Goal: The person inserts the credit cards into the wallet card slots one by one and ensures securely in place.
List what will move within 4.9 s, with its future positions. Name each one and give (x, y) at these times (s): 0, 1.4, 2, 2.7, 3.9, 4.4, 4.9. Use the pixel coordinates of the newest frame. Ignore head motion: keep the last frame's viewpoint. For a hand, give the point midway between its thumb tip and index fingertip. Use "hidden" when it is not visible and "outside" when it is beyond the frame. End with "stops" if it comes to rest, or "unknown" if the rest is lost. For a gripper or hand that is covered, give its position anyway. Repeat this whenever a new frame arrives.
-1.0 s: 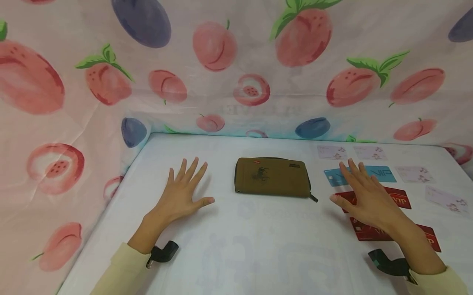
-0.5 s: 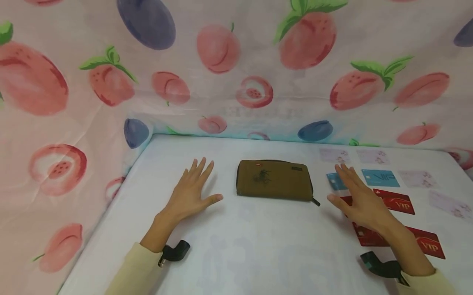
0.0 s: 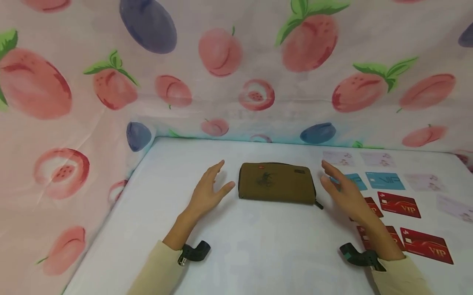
olive green zip wallet: (277, 183) (274, 175) (275, 180) (276, 182) (274, 191) stops
left hand: (231, 172) (241, 174) (239, 171) (239, 181) (255, 188) stops
right hand: (322, 171) (311, 171) (318, 165) (310, 174) (296, 187) (291, 195) (289, 191)

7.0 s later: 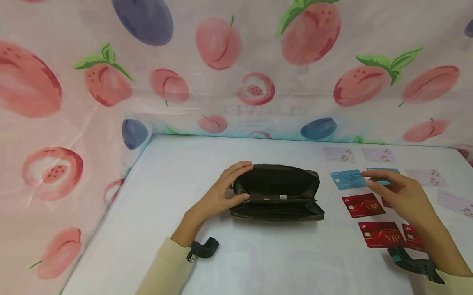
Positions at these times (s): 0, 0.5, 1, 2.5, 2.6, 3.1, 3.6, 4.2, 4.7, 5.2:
red VIP card: (382, 234) (382, 234) (382, 234) (385, 232) (386, 231) (388, 231) (386, 227) (362, 194) (325, 181) (302, 173)
right hand: (365, 178) (385, 205) (393, 220) (385, 229) (385, 229) (388, 231) (399, 224) (376, 192) (338, 179) (310, 171)

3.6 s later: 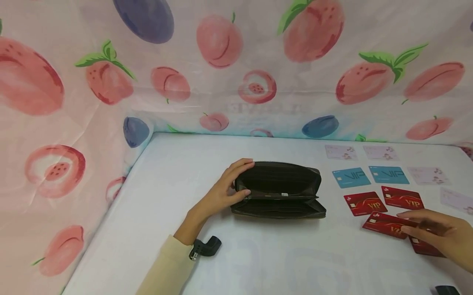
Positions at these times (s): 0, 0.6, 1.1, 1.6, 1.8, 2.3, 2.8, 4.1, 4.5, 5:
red VIP card: (389, 225) (364, 192) (327, 178) (303, 171) (297, 170) (285, 172) (281, 173) (269, 174) (266, 174) (263, 173)
right hand: (401, 223) (379, 190) (340, 177) (312, 169) (304, 168) (292, 171) (286, 170) (283, 168) (278, 170) (277, 169)

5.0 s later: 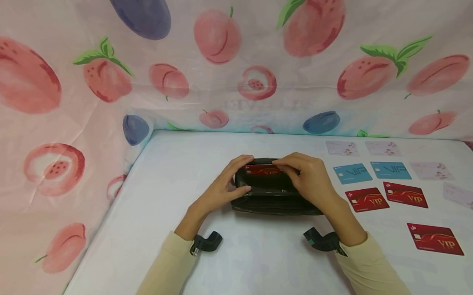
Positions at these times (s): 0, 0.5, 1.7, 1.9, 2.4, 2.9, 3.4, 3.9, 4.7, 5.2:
right hand: (277, 166) (275, 166) (272, 169) (272, 170) (272, 172) (272, 174) (270, 175) (271, 175) (268, 176) (266, 176)

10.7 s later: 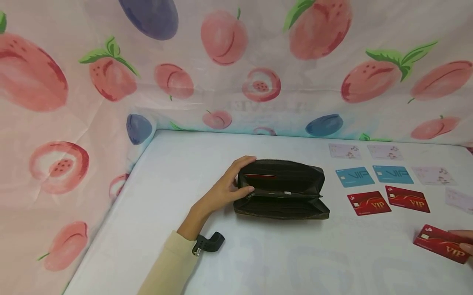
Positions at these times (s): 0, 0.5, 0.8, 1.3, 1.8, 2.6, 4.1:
red VIP card: hidden hidden hidden (388, 204) (363, 191) (326, 176) (292, 172)

